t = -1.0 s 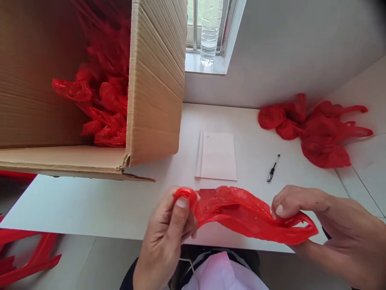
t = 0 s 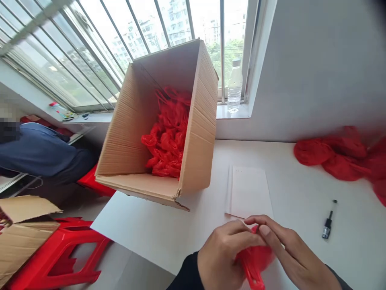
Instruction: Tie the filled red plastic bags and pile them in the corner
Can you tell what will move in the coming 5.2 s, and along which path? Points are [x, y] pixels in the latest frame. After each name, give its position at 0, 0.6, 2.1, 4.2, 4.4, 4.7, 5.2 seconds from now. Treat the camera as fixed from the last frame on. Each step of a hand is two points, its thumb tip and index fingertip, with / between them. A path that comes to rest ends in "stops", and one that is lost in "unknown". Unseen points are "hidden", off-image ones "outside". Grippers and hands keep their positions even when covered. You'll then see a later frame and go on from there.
red plastic bag: [255, 258] [256, 257] [250, 251] [158, 156] stops
left hand: [260, 254]/[267, 251] [241, 257]/[244, 227] [227, 250]/[232, 228] [248, 234]/[249, 226] [266, 227]/[262, 229] [272, 229]/[264, 232] [272, 226]/[263, 228]
right hand: [259, 231]/[242, 221] [257, 230]/[253, 238] [275, 252]/[270, 242] [284, 251]/[270, 227] [280, 261]/[260, 238] [289, 265]/[263, 235] [292, 268]/[263, 230]

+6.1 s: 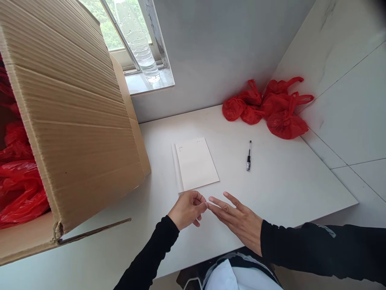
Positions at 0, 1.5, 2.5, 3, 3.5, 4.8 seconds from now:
red plastic bag: [233, 109] [233, 109] [233, 109] [225, 114] [218, 149] [196, 208]
left hand: [211, 203]/[205, 207] [205, 202]/[214, 182] unknown
right hand: [234, 226]/[215, 215] [213, 186]/[215, 189] [230, 120]/[232, 112] [223, 121]/[225, 114] [224, 154]/[219, 146] [232, 189]/[229, 184]

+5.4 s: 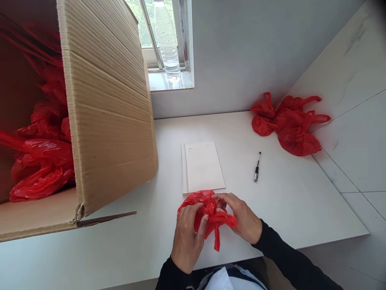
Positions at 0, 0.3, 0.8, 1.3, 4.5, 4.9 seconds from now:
red plastic bag: [204, 211] [206, 210] [204, 214] [209, 216] hidden [209, 240]
left hand: [205, 216]/[207, 210] [182, 210]/[183, 210] [178, 210]/[175, 203] [179, 220]/[181, 205] unknown
right hand: [219, 211]/[212, 200] [236, 197]/[230, 193] [231, 202]/[228, 196] [248, 199]/[245, 203] unknown

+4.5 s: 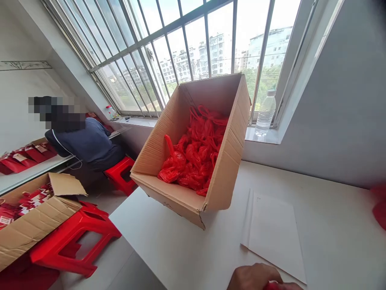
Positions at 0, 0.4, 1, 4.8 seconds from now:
red plastic bag: hidden outside [257, 274] hidden
red plastic bag: [381, 213] [381, 213] [381, 213] outside

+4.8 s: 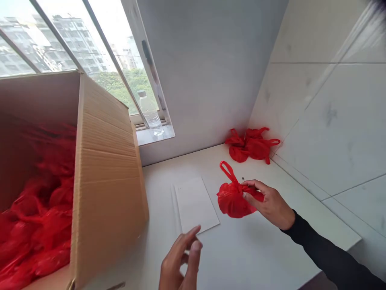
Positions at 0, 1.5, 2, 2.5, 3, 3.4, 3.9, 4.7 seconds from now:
red plastic bag: [236, 199] [209, 244] [209, 244] [211, 246] [216, 251] [214, 253] [211, 253] [216, 257]
left hand: [206, 242]/[206, 225] [183, 248]/[187, 238] [176, 242]/[178, 234] [190, 254]/[190, 252] [199, 271]/[188, 254] [178, 272]/[182, 274] [203, 284]/[198, 288] [192, 258]/[199, 260]
right hand: [245, 192]/[242, 186] [235, 221]/[237, 226] [244, 221]/[242, 223] [236, 238]/[238, 241] [241, 246]/[243, 247] [252, 261]/[245, 249] [251, 271]/[242, 263] [246, 253]/[233, 246]

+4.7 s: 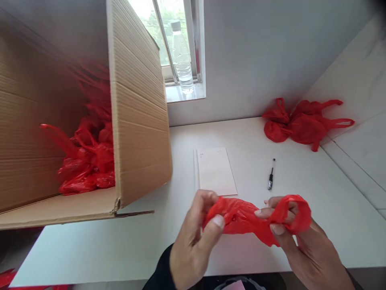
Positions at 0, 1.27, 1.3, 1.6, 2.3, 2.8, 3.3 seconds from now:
red plastic bag: [244, 219] [232, 228] [232, 228] [234, 227] [235, 228] [234, 232] [230, 217]
left hand: [217, 212]/[222, 215] [208, 201]/[226, 200] [208, 202]/[227, 201] [221, 204]/[233, 202] [219, 213]/[229, 202] [224, 216]/[229, 196] [214, 240]/[213, 213]
right hand: [272, 224]/[259, 213] [242, 222]/[240, 221] [242, 220]/[240, 219] [244, 217]/[242, 217] [234, 198]/[222, 192] [226, 207]/[224, 213] [251, 211]/[245, 203]

